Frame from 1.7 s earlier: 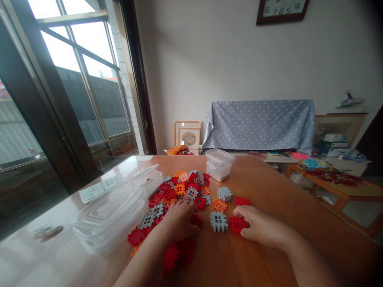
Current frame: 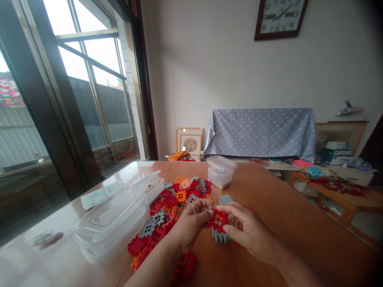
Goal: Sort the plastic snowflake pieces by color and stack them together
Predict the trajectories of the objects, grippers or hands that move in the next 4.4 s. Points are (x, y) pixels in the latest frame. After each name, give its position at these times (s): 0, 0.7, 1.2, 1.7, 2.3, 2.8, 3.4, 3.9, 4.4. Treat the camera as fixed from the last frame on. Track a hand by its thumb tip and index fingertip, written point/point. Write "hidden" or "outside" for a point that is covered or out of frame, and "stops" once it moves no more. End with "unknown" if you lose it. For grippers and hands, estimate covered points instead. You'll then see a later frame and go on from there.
red lattice snowflake piece: (219, 220) (223, 221) (240, 232) (239, 234) stops
left hand: (215, 212)/(213, 206) (213, 205)/(212, 209) (217, 215)/(211, 217) (216, 230)/(213, 220) (217, 244)/(217, 218) (214, 242)/(215, 217) (206, 220)/(208, 214) (230, 222)/(218, 210) (228, 216)/(219, 209)
right hand: (228, 228)/(217, 211) (227, 233)/(219, 212) (240, 242)/(244, 235) (240, 240)/(238, 224) (237, 235)/(236, 227) (241, 223)/(238, 227) (243, 218)/(242, 224) (242, 210)/(240, 214) (246, 205)/(243, 208)

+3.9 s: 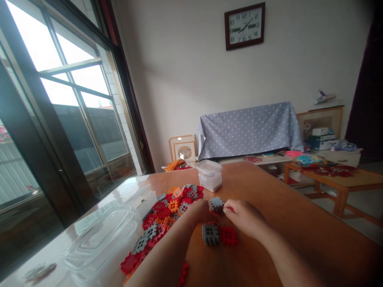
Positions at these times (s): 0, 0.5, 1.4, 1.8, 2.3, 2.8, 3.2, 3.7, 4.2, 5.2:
red solid snowflake piece: hidden hidden hidden hidden hidden (214, 211) (212, 214) (220, 210) (234, 209) (236, 211)
left hand: (220, 224)/(209, 214) (218, 219)/(209, 213) (181, 209)/(182, 202) (191, 206)/(187, 202) (191, 198)/(195, 195) (213, 220)/(216, 205) (210, 214)/(208, 213) (210, 213)/(205, 211) (200, 206)/(197, 208) (202, 209)/(198, 211)
right hand: (226, 210)/(226, 214) (229, 205)/(228, 208) (224, 209)/(224, 213) (227, 205)/(226, 208) (230, 197)/(228, 199) (219, 206)/(217, 202) (219, 209)/(215, 204) (220, 215)/(215, 200) (236, 213)/(233, 197) (237, 219)/(232, 203)

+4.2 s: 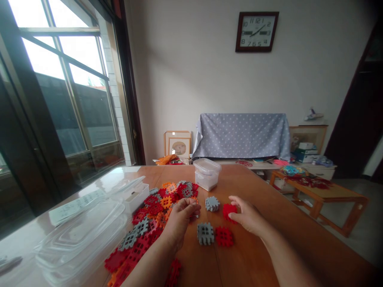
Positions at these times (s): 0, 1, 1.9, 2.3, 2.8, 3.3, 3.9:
left hand: (200, 205)/(196, 206) (201, 208)/(196, 209) (202, 209)/(197, 210) (202, 208)/(197, 210) (171, 192)/(169, 191) (167, 206)/(169, 196) (178, 208)/(178, 201)
right hand: (232, 214)/(229, 198) (231, 220)/(227, 204) (231, 220)/(226, 202) (229, 220)/(227, 201) (225, 204)/(225, 199) (220, 208)/(218, 208) (220, 209)/(218, 209)

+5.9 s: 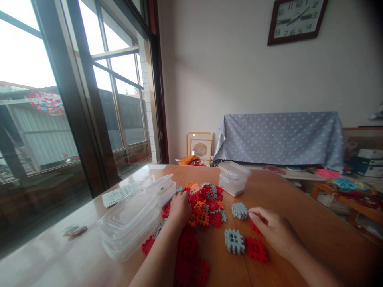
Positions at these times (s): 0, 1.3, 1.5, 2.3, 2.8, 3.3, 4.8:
red lattice snowflake piece: hidden (244, 212) (256, 200) (240, 215) (247, 229) (248, 228) (256, 243)
left hand: (185, 206)/(190, 200) (234, 218)/(235, 214) (232, 212)/(229, 208) (236, 214)/(233, 215) (241, 223)/(234, 214) (237, 219)/(232, 212) (228, 211)/(223, 210)
right hand: (252, 216)/(249, 218) (253, 211)/(247, 206) (268, 205)/(264, 200) (250, 221)/(244, 206) (249, 241)/(235, 214) (252, 240)/(240, 219) (265, 260)/(253, 241)

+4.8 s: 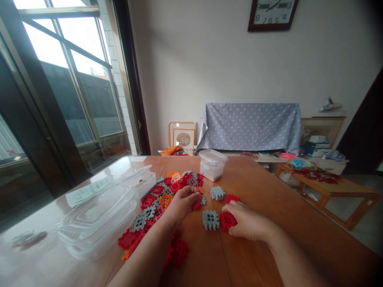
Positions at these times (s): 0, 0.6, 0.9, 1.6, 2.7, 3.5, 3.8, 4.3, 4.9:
orange lattice snowflake piece: hidden hidden hidden hidden (200, 195) (206, 200) (191, 204) stops
left hand: (204, 195)/(200, 195) (206, 199)/(202, 197) (190, 191)/(188, 189) (181, 199)/(179, 200) (198, 193)/(197, 187) (203, 198)/(200, 186) (190, 199)/(191, 190) (191, 198)/(190, 191) (189, 194)/(188, 189)
right hand: (235, 232)/(226, 219) (232, 235)/(224, 215) (230, 210)/(229, 208) (227, 199)/(229, 204) (231, 191)/(231, 196) (217, 205)/(211, 195) (220, 202)/(215, 196) (229, 193)/(226, 188) (226, 196)/(222, 190)

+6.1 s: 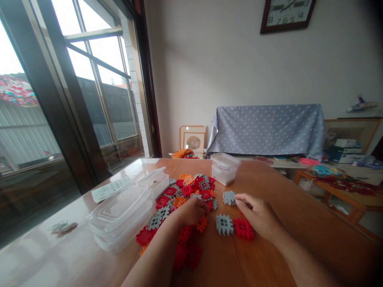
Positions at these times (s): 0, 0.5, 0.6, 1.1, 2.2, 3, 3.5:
orange lattice snowflake piece: (202, 224) (202, 216) stops
left hand: (202, 216)/(208, 217) (197, 209)/(203, 204) (197, 210)/(204, 205) (197, 215)/(201, 210) (196, 209)/(198, 204) (181, 205)/(184, 198) (185, 192)/(188, 187)

